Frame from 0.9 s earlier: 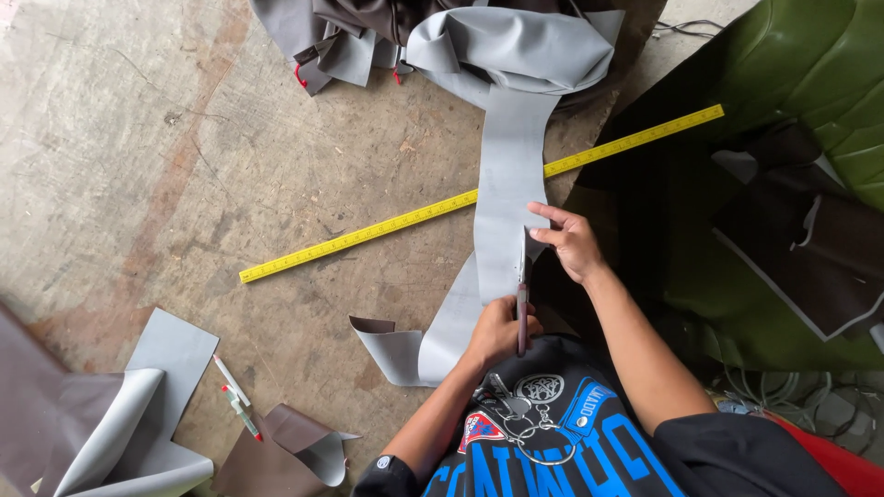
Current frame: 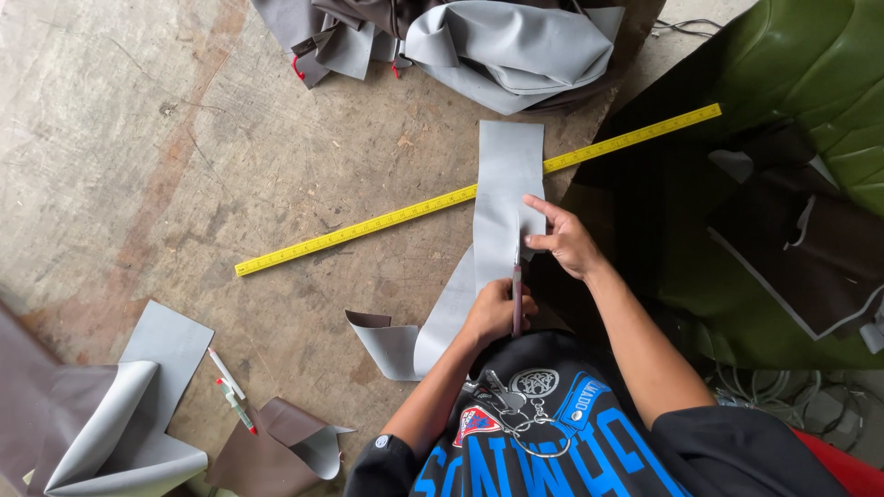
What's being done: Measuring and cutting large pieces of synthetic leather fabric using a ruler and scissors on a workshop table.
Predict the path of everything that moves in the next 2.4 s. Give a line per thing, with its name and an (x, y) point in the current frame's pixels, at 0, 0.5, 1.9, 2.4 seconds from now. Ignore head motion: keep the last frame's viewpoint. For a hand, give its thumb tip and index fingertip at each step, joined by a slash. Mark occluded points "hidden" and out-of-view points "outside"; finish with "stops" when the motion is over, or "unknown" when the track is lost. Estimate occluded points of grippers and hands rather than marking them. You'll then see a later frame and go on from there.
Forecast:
scissors with maroon handles: (517, 283) (518, 275) (523, 268) (523, 264)
left hand: (538, 312)/(535, 303) (539, 308)/(535, 298) (544, 299)/(541, 290) (540, 293)/(539, 282)
right hand: (524, 240)/(527, 195) (524, 235)/(528, 191) (524, 220)/(526, 182) (526, 216)/(529, 171)

